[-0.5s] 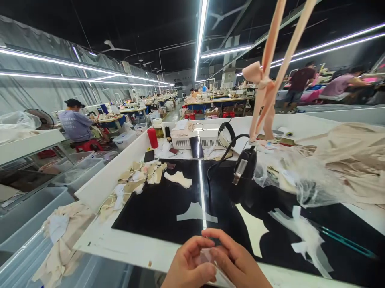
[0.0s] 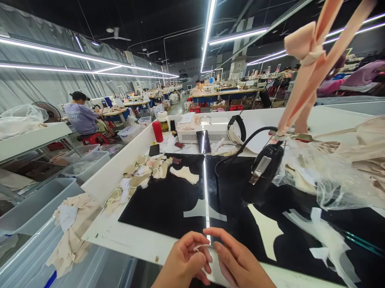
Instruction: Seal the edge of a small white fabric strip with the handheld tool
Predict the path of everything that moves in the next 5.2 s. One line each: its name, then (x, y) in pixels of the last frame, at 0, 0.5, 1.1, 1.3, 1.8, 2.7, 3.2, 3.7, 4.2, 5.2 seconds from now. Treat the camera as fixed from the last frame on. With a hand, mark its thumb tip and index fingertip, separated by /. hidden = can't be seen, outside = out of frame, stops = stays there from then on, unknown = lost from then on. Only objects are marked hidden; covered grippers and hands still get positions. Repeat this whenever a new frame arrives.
small sheer white fabric strip: (205, 248) (203, 238) (200, 238) (200, 237) (200, 244) (206, 235) (207, 218) (206, 208) stops
translucent three-pointed fabric piece: (203, 210) (203, 210) (203, 210) (203, 210) (203, 210) (203, 210) (203, 210) (203, 210) (204, 203) (204, 201)
left hand: (208, 254)/(210, 246) (196, 229)/(189, 237) (186, 228)/(183, 233) (185, 227)/(182, 233) (194, 238)/(188, 242) (201, 229)/(198, 235) (205, 210)/(204, 215) (200, 203)/(198, 208) (199, 205)/(199, 211) (202, 205)/(205, 205)
right hand: (211, 238)/(202, 237) (214, 238)/(215, 247) (216, 238)/(217, 244) (216, 236)/(218, 242) (211, 254)/(208, 224) unknown

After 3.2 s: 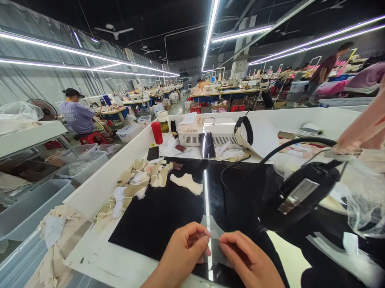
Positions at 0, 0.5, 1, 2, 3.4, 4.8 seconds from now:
black handheld heat-sealing tool: (304, 192) (304, 192) (304, 192) (304, 192) (304, 190) (241, 183)
small sheer white fabric strip: (215, 244) (212, 228) (212, 228) (212, 229) (227, 240) (229, 242)
translucent three-pointed fabric piece: (210, 226) (210, 226) (212, 228) (212, 229) (227, 240) (229, 242)
left hand: (213, 236)/(211, 240) (205, 221)/(203, 227) (204, 223)/(204, 230) (208, 225)/(211, 224) (221, 241)/(220, 237) (224, 242)/(222, 240)
right hand: (220, 239)/(217, 243) (220, 226)/(213, 223) (227, 232)/(214, 224) (226, 229)/(213, 222) (299, 208)/(319, 177) (227, 193)/(235, 182)

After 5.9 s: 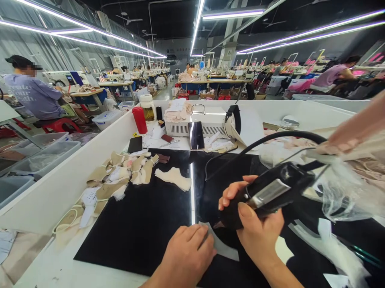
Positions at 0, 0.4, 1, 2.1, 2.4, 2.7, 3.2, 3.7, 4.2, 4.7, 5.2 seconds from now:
black handheld heat-sealing tool: (268, 193) (317, 226) (318, 229) (300, 221) (299, 222) (301, 223) (299, 222) (301, 228) (274, 215) (230, 205) (225, 206)
small sheer white fabric strip: (218, 243) (219, 244) (220, 241) (228, 248) (228, 248) (228, 249) (229, 249) (227, 249) (204, 238) (194, 243) (190, 244)
translucent three-pointed fabric piece: (218, 243) (219, 244) (220, 241) (228, 248) (228, 248) (228, 249) (229, 249) (227, 249) (204, 238) (194, 243) (190, 244)
left hand: (215, 247)/(213, 239) (214, 249)/(213, 239) (214, 247)/(215, 241) (230, 248)/(232, 248) (230, 249)/(232, 251) (230, 250)/(233, 252) (229, 250)/(233, 250) (230, 254)/(235, 251) (179, 252)/(183, 239) (181, 247)/(184, 237) (177, 245)/(183, 235)
right hand: (234, 197)/(243, 182) (282, 228)/(285, 204) (283, 232)/(287, 208) (269, 225)/(280, 206) (270, 227)/(278, 207) (271, 228)/(278, 208) (271, 225)/(279, 208) (271, 231)/(279, 211) (237, 230)/(254, 200) (193, 219)/(206, 195) (190, 215)/(199, 195)

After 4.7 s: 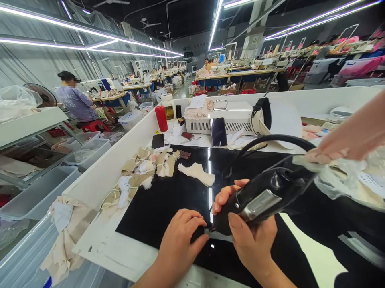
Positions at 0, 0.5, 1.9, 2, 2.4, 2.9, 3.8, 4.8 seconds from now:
black handheld heat-sealing tool: (263, 199) (253, 199) (289, 202) (287, 201) (283, 203) (289, 216) (317, 214) (314, 216)
small sheer white fabric strip: (219, 235) (215, 235) (231, 242) (230, 241) (228, 243) (223, 246) (229, 234) (227, 242)
translucent three-pointed fabric piece: (219, 235) (215, 235) (231, 242) (230, 241) (228, 243) (223, 246) (229, 234) (227, 242)
left hand: (205, 237)/(209, 228) (201, 234)/(208, 225) (220, 261)/(229, 229) (220, 264)/(228, 229) (221, 278)/(230, 229) (221, 278)/(231, 222) (213, 252)/(214, 242) (236, 287)/(238, 232)
right hand: (224, 207)/(237, 186) (220, 203)/(229, 186) (252, 203)/(260, 187) (249, 203)/(257, 187) (250, 206)/(255, 189) (248, 218)/(257, 198) (269, 214)/(276, 194) (270, 217)/(277, 201)

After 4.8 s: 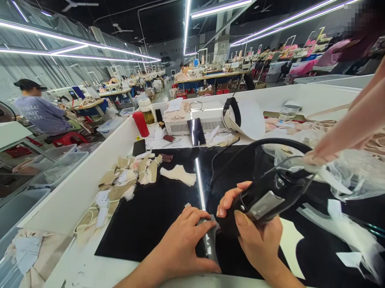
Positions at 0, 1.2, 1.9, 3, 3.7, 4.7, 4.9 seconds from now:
black handheld heat-sealing tool: (266, 200) (270, 237) (262, 209) (260, 213) (253, 223) (317, 204) (316, 204)
small sheer white fabric strip: (211, 238) (209, 241) (214, 230) (212, 228) (209, 230) (224, 229) (225, 229)
translucent three-pointed fabric piece: (211, 238) (209, 241) (214, 230) (212, 228) (209, 230) (224, 229) (225, 229)
left hand: (221, 281)/(220, 226) (221, 277)/(218, 227) (208, 239)/(212, 236) (209, 250)/(216, 241) (212, 262)/(217, 241) (219, 265)/(226, 240) (216, 263)/(224, 240)
right hand: (235, 207)/(240, 192) (241, 236)/(240, 212) (232, 212)/(240, 193) (233, 213)/(239, 195) (228, 225)/(232, 202) (266, 200)/(276, 188) (269, 199)/(280, 187)

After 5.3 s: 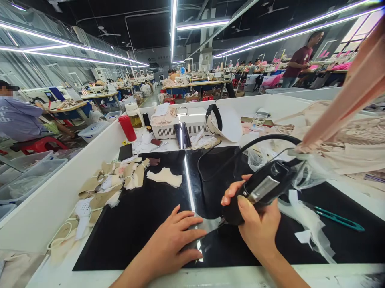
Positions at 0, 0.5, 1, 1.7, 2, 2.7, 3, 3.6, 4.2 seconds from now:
black handheld heat-sealing tool: (262, 190) (250, 175) (265, 167) stops
small sheer white fabric strip: (208, 226) (202, 226) (186, 220) (164, 175) stops
translucent three-pointed fabric piece: (208, 226) (202, 226) (186, 220) (164, 175) stops
left hand: (200, 258)/(208, 235) (191, 230)/(194, 214) (183, 218)/(184, 216) (161, 172)/(162, 174) (163, 174)/(163, 177) (210, 223)/(216, 225) (249, 239)/(255, 237) (248, 247)/(260, 238) (249, 246)/(255, 244)
right hand: (236, 192)/(244, 181) (231, 191)/(241, 174) unknown

